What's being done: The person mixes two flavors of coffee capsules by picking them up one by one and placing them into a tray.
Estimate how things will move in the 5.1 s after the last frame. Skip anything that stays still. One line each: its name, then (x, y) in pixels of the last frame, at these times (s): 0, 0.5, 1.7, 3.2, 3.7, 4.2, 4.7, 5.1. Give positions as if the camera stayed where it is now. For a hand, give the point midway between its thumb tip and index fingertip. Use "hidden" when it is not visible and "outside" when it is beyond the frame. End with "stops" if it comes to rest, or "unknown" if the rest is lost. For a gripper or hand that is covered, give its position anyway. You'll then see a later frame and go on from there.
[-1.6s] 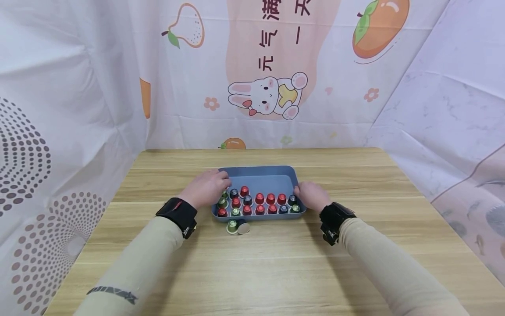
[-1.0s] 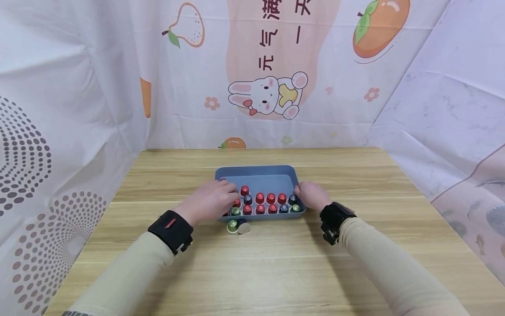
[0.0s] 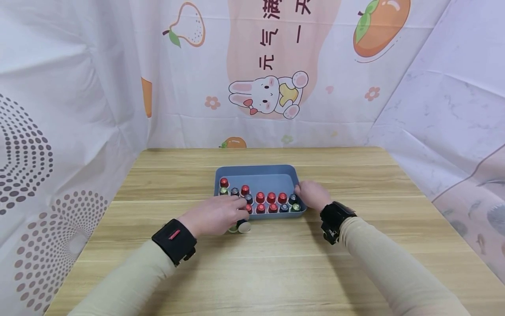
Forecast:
dark blue coffee capsule: (244, 226) (243, 228) hidden hidden (249, 207) (239, 187) (233, 178) (233, 179)
left hand: (245, 222) (248, 230) (253, 240) (256, 229) (257, 210) (247, 190) (242, 181) (240, 180)

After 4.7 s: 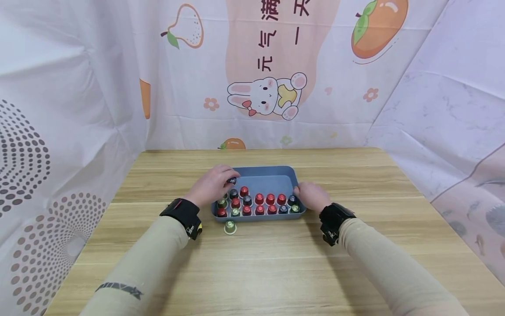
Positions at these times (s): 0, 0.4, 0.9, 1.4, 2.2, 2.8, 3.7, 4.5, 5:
green coffee capsule: (230, 226) (230, 226) (230, 226) (230, 226) (230, 226) (230, 226) (236, 233) (243, 210) (244, 192)
left hand: (241, 183) (239, 182) (237, 184) (238, 187) (241, 209) (240, 229) (240, 235) (246, 212) (246, 195)

